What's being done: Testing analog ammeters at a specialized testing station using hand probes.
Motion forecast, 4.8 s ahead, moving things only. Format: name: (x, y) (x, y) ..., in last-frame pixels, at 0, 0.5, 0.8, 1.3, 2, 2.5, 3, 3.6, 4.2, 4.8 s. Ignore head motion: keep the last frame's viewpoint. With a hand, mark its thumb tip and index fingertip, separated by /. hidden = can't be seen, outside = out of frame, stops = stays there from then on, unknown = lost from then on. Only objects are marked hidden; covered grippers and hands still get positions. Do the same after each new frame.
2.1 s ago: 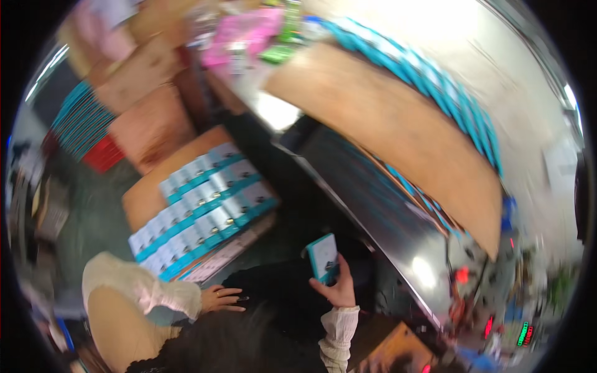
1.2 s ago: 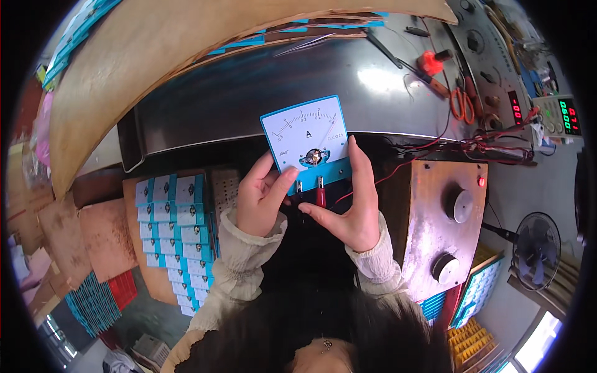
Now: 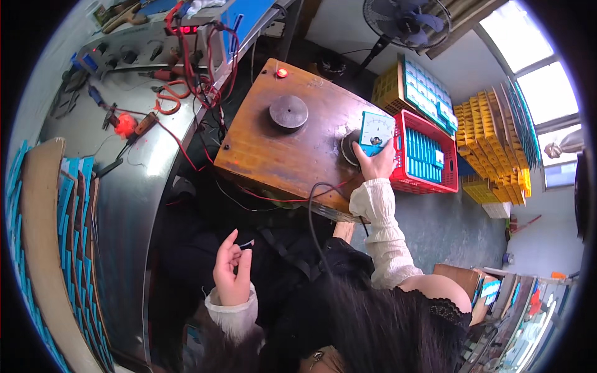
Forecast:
blue and white analog ammeter: (376, 133) (269, 141) (158, 292) (159, 294) (160, 292) (159, 296) (162, 296) (359, 131) (369, 131) (371, 131)
black alligator clip lead: (245, 245) (209, 252) (190, 304) (196, 314) (197, 315) (195, 317) (199, 319) (210, 259) (223, 246) (216, 254)
left hand: (247, 254)/(235, 232) (220, 257)/(200, 244) (177, 306)/(164, 299) (173, 315)/(164, 302) (173, 314)/(164, 301) (171, 317)/(163, 304) (175, 319)/(168, 306) (218, 274)/(200, 252) (226, 257)/(215, 237) (218, 264)/(208, 246)
right hand: (354, 145)/(392, 138) (259, 180)/(282, 131) (195, 300)/(157, 257) (199, 292)/(189, 284) (200, 290)/(189, 282) (198, 292)/(185, 284) (202, 301)/(188, 291) (338, 146)/(380, 131) (346, 142)/(388, 134) (347, 143)/(388, 132)

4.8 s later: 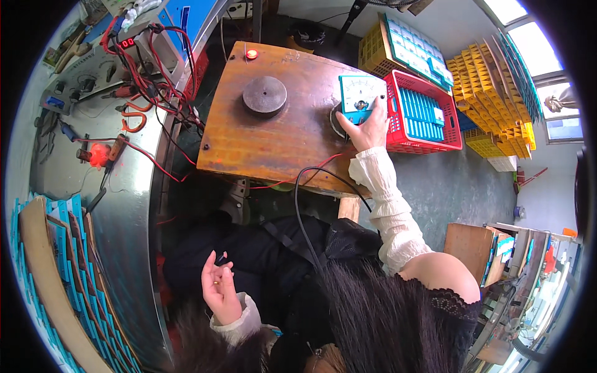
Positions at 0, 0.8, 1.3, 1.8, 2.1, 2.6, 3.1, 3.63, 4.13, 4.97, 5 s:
blue and white analog ammeter: (362, 99) (356, 93) (172, 313) (182, 306) (181, 299) (179, 295) (179, 297) (167, 305) outside outside outside
red alligator clip lead: hidden hidden (208, 309) (218, 295) (218, 287) (219, 282) (217, 286) (211, 283) (201, 231) (213, 263) (213, 266)
black alligator clip lead: (221, 258) (213, 271) (212, 323) (220, 323) (222, 315) (221, 312) (220, 313) hidden hidden (208, 273) (208, 275)
left hand: (225, 269)/(212, 252) (222, 277)/(208, 265) (195, 324)/(182, 319) (200, 321)/(186, 310) (201, 313)/(187, 304) (199, 311)/(188, 300) (199, 312)/(185, 301) (191, 323)/(187, 322) outside outside unknown
right hand: (339, 116)/(381, 97) (333, 113)/(367, 86) (213, 320)/(175, 281) (224, 300)/(216, 294) (224, 292)/(215, 285) (225, 288)/(217, 280) (223, 291)/(215, 282) (212, 288)/(204, 283) (207, 241)/(201, 235) (213, 272)/(207, 266) (213, 275)/(206, 270)

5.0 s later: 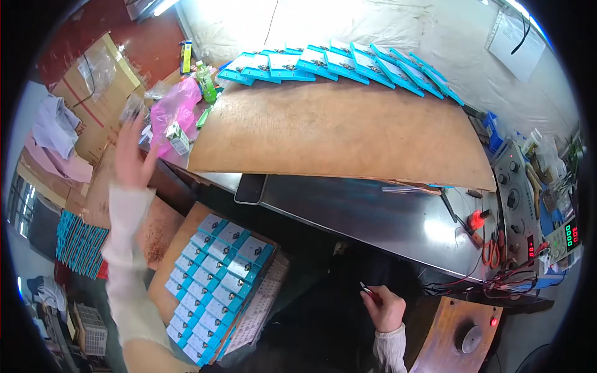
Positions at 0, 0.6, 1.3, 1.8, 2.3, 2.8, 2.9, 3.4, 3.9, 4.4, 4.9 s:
blue and white analog ammeter: (237, 71) (231, 71) (252, 105) (242, 110) (351, 249) (375, 257) (375, 257) (381, 251) (378, 258) (456, 354) outside
blue and white analog ammeter: (260, 68) (262, 64) (304, 100) (393, 136) stops
blue and white analog ammeter: (290, 67) (291, 65) (353, 110) (352, 122) stops
red alligator clip lead: (374, 297) (395, 315) (384, 298) (376, 307) (368, 311) (371, 308) (383, 303) (385, 292) (379, 293) hidden hidden
black alligator clip lead: (366, 289) (390, 308) (376, 288) (369, 297) (359, 296) (363, 295) (363, 293) (371, 290) (364, 294) hidden hidden
left hand: (167, 133)/(151, 112) (246, 83)/(272, 74) (292, 130)/(314, 108) (220, 125)/(223, 126) (339, 262)/(337, 240) (361, 270)/(359, 248) (361, 270)/(358, 248) (369, 265)/(366, 243) (363, 271)/(364, 248) (356, 263)/(367, 248) (343, 151)/(325, 132)
right hand: (365, 294)/(372, 290) (387, 312)/(395, 311) (376, 296)/(383, 293) (369, 304)/(376, 299) (358, 302)/(365, 298) (355, 307)/(372, 299) (368, 305)/(389, 296) (380, 296)/(389, 296) (369, 302)/(388, 292) (434, 353)/(457, 365) outside

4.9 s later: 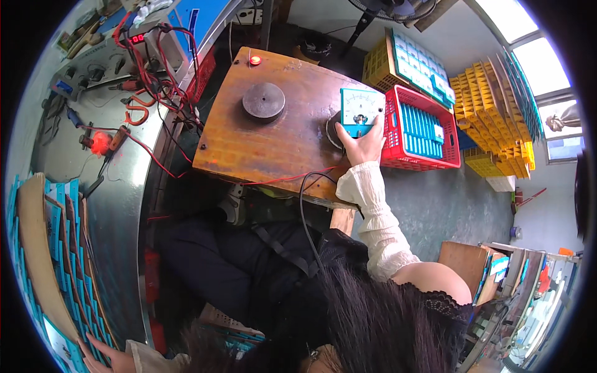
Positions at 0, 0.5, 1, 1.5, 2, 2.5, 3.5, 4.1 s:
blue and white analog ammeter: (361, 112) (360, 112) (361, 113) (340, 104) (287, 63) (150, 326) (141, 333) (147, 331)
red alligator clip lead: hidden hidden hidden hidden hidden (199, 301) (200, 289) (200, 282)
black alligator clip lead: hidden hidden hidden hidden (176, 316) (194, 320) (202, 312) (204, 310)
left hand: (88, 337)/(86, 352) (79, 343)/(76, 342) (80, 340)/(81, 344) (117, 358)/(111, 363) (182, 320)/(168, 317) (176, 319)/(162, 309) (177, 315)/(166, 303) (176, 312)/(164, 301)
right hand: (337, 126)/(379, 116) (339, 126)/(377, 114) (336, 127)/(379, 114) (322, 124)/(365, 103) (269, 88)/(291, 61) (206, 314)/(162, 267) (207, 296)/(203, 288) (208, 288)/(203, 282)

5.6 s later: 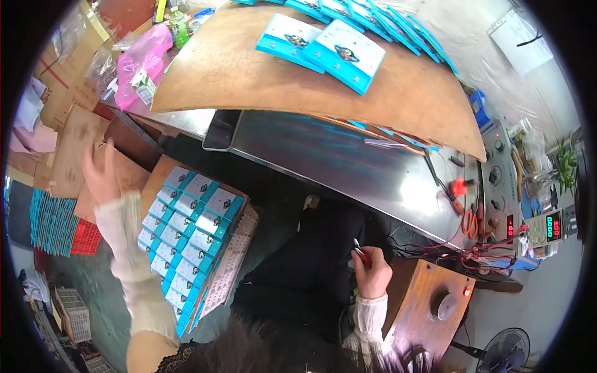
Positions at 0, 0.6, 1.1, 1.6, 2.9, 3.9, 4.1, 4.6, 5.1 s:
blue and white analog ammeter: (290, 42) (182, 41) (326, 192) (335, 208) (430, 351) (422, 362) (421, 362) (423, 363) (429, 347)
red alligator clip lead: (363, 256) (369, 287) (348, 267) (344, 254) hidden hidden hidden hidden hidden
black alligator clip lead: (357, 246) (364, 281) (338, 248) (322, 246) (341, 251) hidden hidden hidden (315, 222)
left hand: (108, 143)/(93, 134) (159, 72)/(155, 61) (311, 205)/(311, 189) (318, 220)/(318, 200) (340, 243)/(349, 230) (241, 208)/(240, 201) (243, 209)/(242, 203) (249, 216)/(248, 210) (315, 226)/(319, 214)
right hand: (356, 253)/(365, 251) (361, 283)/(369, 282) (332, 256)/(347, 253) (332, 258)/(350, 250) (419, 341)/(429, 362) (413, 347)/outside (413, 347)/outside (414, 349)/outside (414, 340)/(431, 357)

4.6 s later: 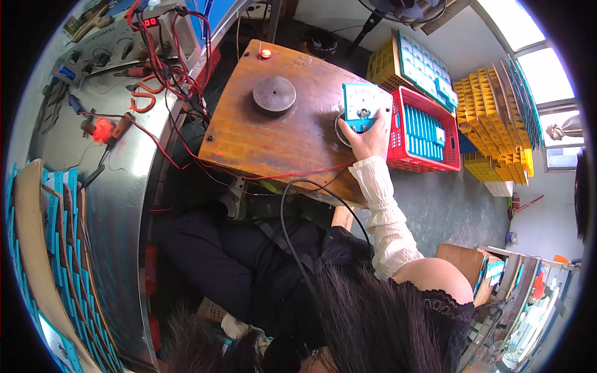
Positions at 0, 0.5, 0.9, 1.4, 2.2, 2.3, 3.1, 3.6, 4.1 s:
blue and white analog ammeter: (366, 106) (342, 106) (157, 294) (161, 296) (165, 295) (165, 295) (156, 294) outside outside
red alligator clip lead: hidden hidden (190, 298) (196, 295) (200, 293) (200, 292) (207, 283) (204, 249) (203, 222)
black alligator clip lead: hidden (185, 287) (192, 311) (197, 314) (201, 314) (201, 314) (194, 294) hidden hidden
left hand: (213, 302)/(209, 301) (189, 287)/(177, 283) (176, 311)/(161, 304) (177, 318)/(159, 307) (178, 317)/(163, 305) (179, 317)/(163, 305) (175, 314)/(166, 312) outside (303, 367)/(304, 368)
right hand: (341, 123)/(382, 110) (325, 128)/(357, 104) (198, 310)/(155, 259) (203, 299)/(196, 291) (206, 296)/(197, 288) (207, 296)/(197, 288) (206, 289)/(195, 281) (215, 209)/(211, 204) (198, 228)/(197, 221)

